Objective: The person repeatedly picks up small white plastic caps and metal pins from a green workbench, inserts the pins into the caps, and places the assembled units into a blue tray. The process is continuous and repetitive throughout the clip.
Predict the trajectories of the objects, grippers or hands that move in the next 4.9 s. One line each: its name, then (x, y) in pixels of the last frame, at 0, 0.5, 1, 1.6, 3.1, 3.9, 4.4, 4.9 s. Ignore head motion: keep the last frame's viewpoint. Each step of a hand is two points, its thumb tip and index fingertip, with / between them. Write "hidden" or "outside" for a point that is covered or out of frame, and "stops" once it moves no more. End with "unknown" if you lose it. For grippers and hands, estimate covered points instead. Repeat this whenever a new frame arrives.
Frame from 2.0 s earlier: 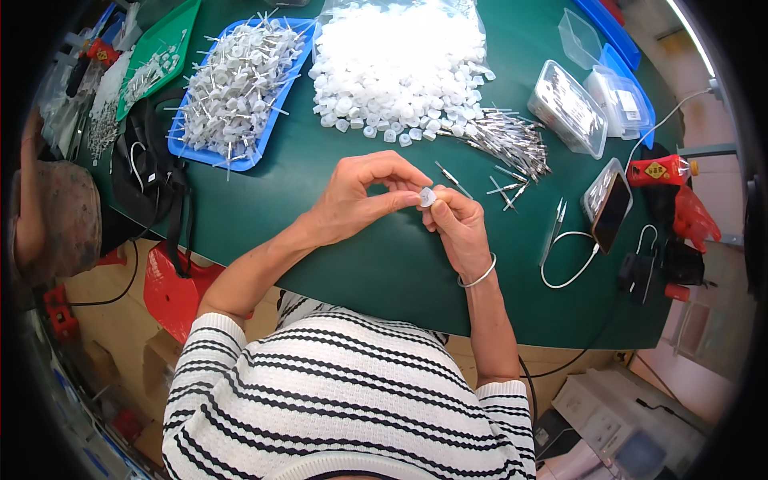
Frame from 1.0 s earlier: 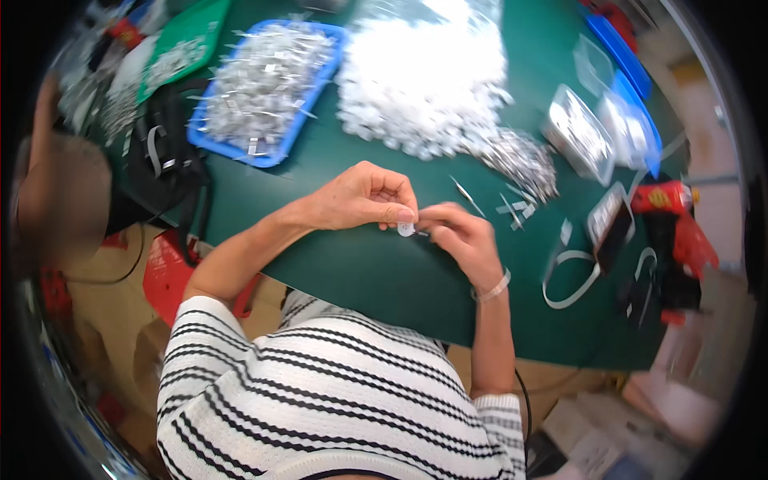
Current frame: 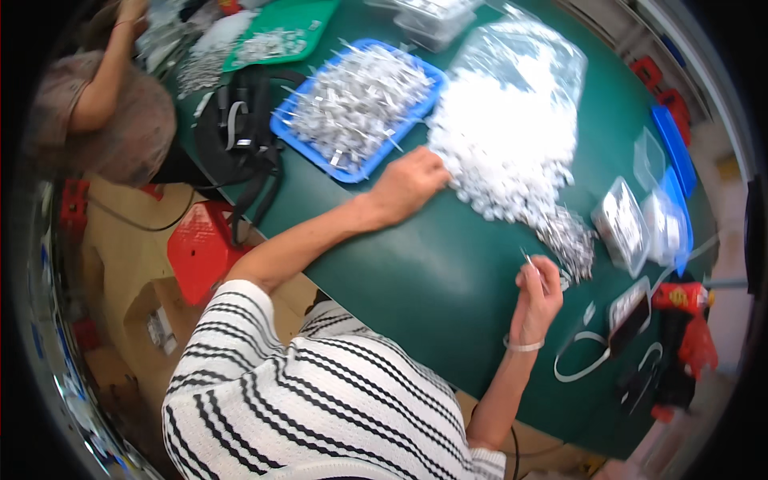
left hand: (439, 184)/(444, 180) (471, 211)/(468, 207) (506, 262)/(513, 255) (496, 260)/(503, 249) (491, 242)/(499, 239) stops
right hand: (529, 269)/(534, 258) (538, 268)/(537, 260) (539, 265)/(535, 258) (523, 259)/(517, 252) (514, 263)/(519, 258) (509, 262)/(517, 259) stops

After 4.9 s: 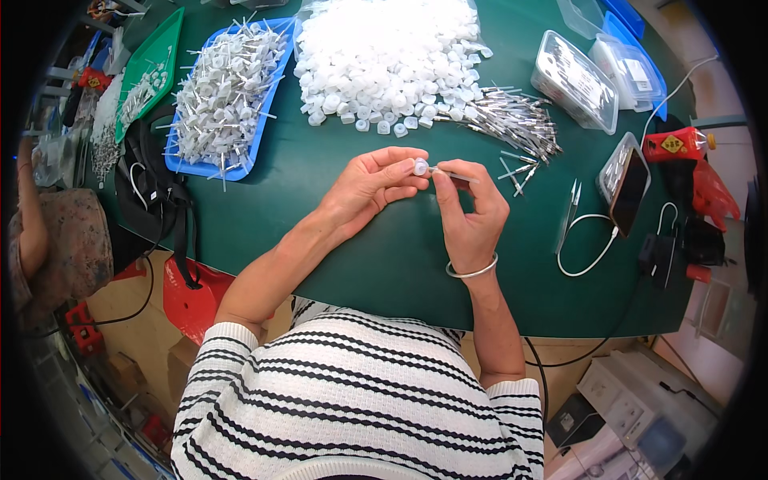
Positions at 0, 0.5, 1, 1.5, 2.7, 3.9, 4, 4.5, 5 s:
white plastic cap: (420, 167) (420, 168) (420, 168) hidden (419, 167) (421, 176) (421, 174) (427, 179) (428, 192)
metal pin: (450, 174) (452, 173) (452, 171) (453, 171) (444, 174) (432, 180) (430, 178) (438, 185) (438, 195)
right hand: (438, 175)/(447, 167) (439, 175)/(447, 168) (439, 172)/(446, 167) (441, 171)/(447, 167) (432, 179)/(435, 169) (433, 184)/(437, 187) (433, 182)/(437, 184) (435, 186)/(429, 188) (442, 191)/(426, 201)

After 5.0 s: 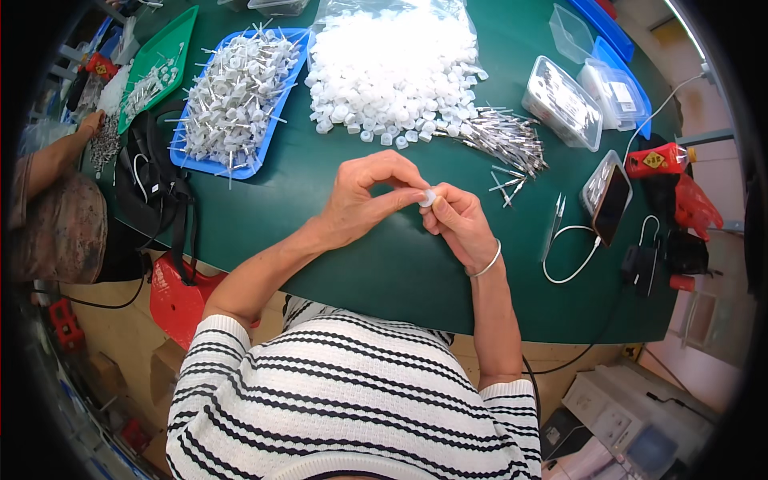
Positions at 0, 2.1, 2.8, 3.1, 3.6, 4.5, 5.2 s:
metal pin: (515, 192) (492, 173) (443, 167) (447, 170) (448, 174) (452, 180) (448, 184)
left hand: (417, 199)/(421, 189) (334, 136)/(326, 125) (408, 178)/(419, 164) (401, 179)/(413, 166) (397, 171)/(409, 169) (402, 179)/(416, 173) (403, 178)/(418, 176)
right hand: (440, 198)/(424, 208) (495, 178)/(491, 163) (450, 172)/(445, 159) (448, 174)/(447, 162) (446, 174)/(448, 166) (440, 178)/(446, 173) (429, 182)/(439, 179)

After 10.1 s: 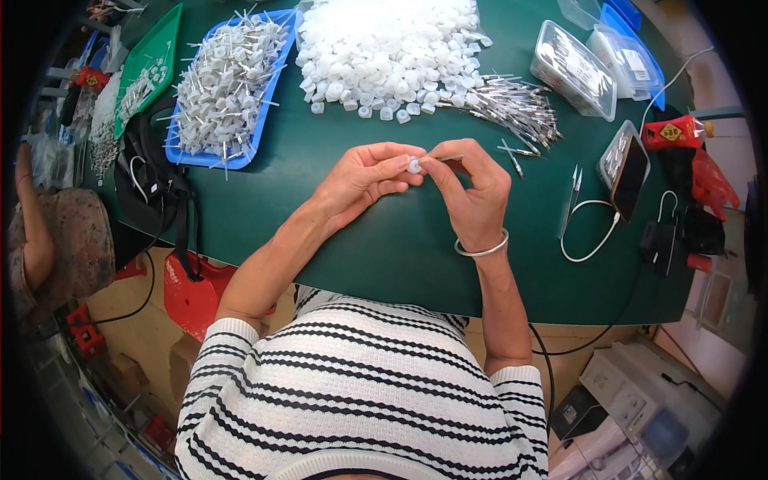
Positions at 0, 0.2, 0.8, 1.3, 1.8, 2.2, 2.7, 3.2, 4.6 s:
white plastic cap: (414, 166) (415, 166) (415, 166) (414, 167) (425, 161) (432, 163) (431, 161) (430, 158) (411, 157)
metal pin: (444, 157) (444, 157) (444, 157) (437, 158) (452, 165) (449, 166) (444, 165) (443, 162) (422, 161)
left hand: (405, 157)/(420, 153) (405, 158)/(419, 154) (405, 159)/(419, 155) (407, 160)/(418, 152) (419, 163)/(426, 153) (424, 162)/(427, 147) (424, 163)/(427, 153) (423, 162)/(429, 153) (404, 161)/(409, 149)
right hand: (426, 161)/(438, 157) (427, 160)/(440, 159) (424, 159)/(439, 159) (423, 162)/(434, 161) (438, 163)/(440, 161) (444, 165)/(444, 170) (439, 163)/(440, 170) (442, 162)/(442, 168) (423, 163)/(421, 169)

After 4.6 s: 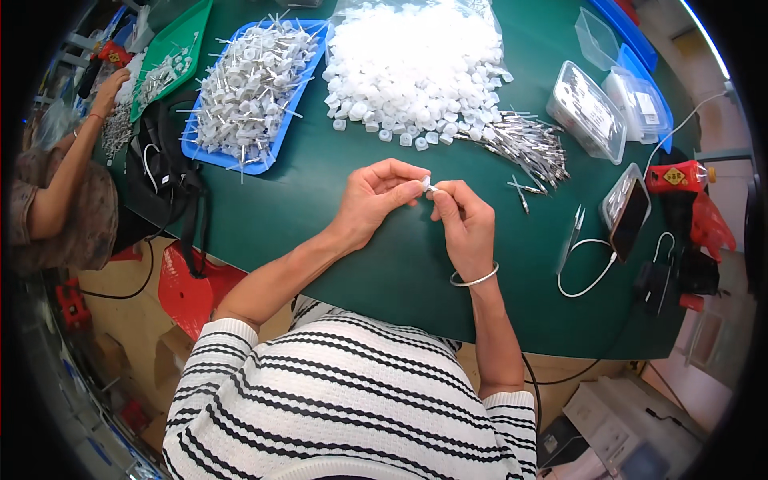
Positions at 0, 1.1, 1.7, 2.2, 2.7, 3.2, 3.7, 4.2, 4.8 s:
white plastic cap: (426, 185) (436, 212) (439, 215) (442, 207) (438, 202) (440, 204) (437, 204) hidden hidden
left hand: (419, 188)/(425, 176) (430, 206)/(427, 199) (443, 208)/(436, 208) (429, 202)/(427, 196) (425, 194)/(425, 187) (431, 198)/(425, 196) (436, 194)/(436, 194) (258, 93)/(257, 89) (308, 127)/(308, 115)
right hand: (437, 192)/(434, 196) (448, 207)/(432, 219) (451, 213)/(431, 222) (452, 203)/(438, 216) (446, 199)/(433, 209) (452, 203)/(435, 212) (449, 204)/(430, 212) (526, 198)/(535, 191) (528, 192)/(527, 183)

